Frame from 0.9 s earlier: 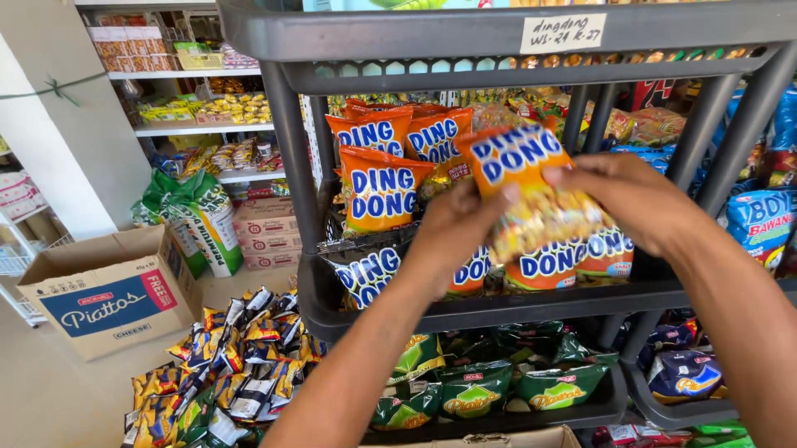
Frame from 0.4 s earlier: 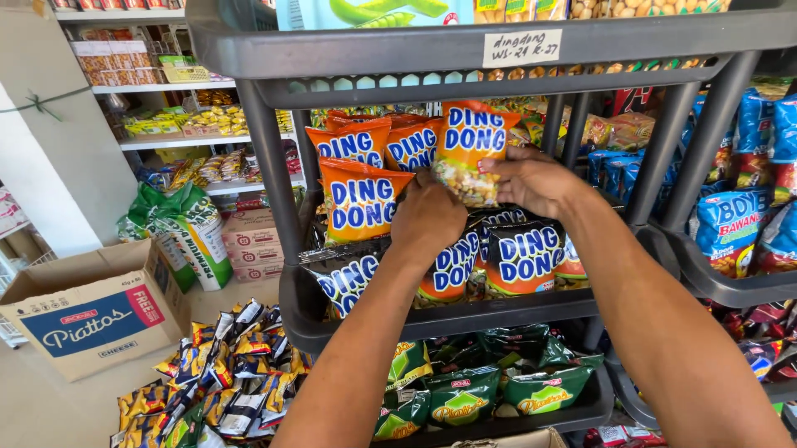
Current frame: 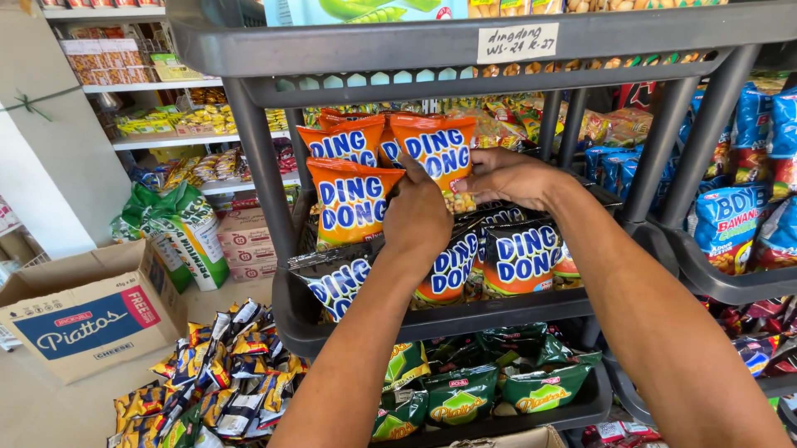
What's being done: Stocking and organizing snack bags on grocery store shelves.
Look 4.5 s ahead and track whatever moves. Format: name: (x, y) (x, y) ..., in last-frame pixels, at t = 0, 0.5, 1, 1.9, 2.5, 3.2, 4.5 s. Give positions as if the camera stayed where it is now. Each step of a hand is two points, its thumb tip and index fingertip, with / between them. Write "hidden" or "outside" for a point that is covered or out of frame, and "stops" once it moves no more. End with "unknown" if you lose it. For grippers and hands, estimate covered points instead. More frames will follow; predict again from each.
orange Ding Dong snack bag: (437, 159) (432, 161) (431, 156) hidden hidden (411, 172) (411, 172)
orange Ding Dong snack bag: hidden hidden hidden outside outside outside (552, 349)
left hand: (444, 206)/(399, 155) (434, 201)/(392, 155) (452, 189)/(404, 157) outside outside outside/(449, 446) (561, 353)/(552, 313)
right hand: (456, 189)/(444, 175) (449, 186)/(453, 182) (450, 188)/(467, 171) (480, 444)/(472, 442) outside (476, 439)/(474, 434) (581, 307)/(567, 306)

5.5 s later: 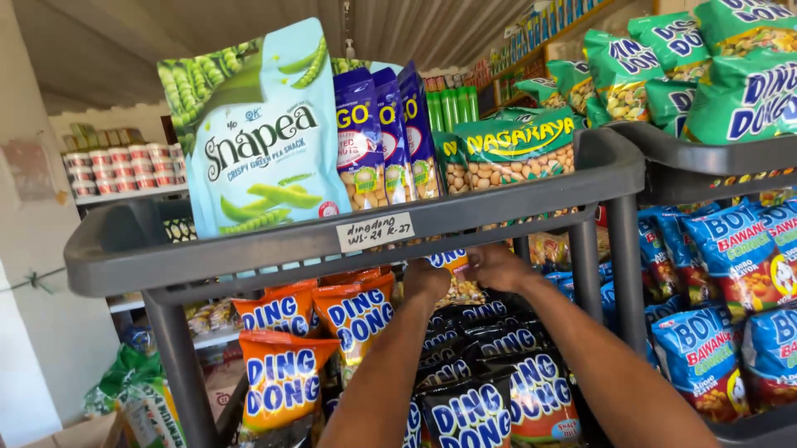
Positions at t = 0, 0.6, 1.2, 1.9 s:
orange Ding Dong snack bag: (455, 274) (417, 265) (421, 268) (398, 299)
left hand: (441, 271)/(426, 251) (434, 280)/(415, 271) (434, 278)/(412, 277) (435, 382)/(431, 355)
right hand: (458, 276)/(453, 264) (437, 284)/(437, 285) (445, 283)/(439, 271) (456, 328)/(447, 313)

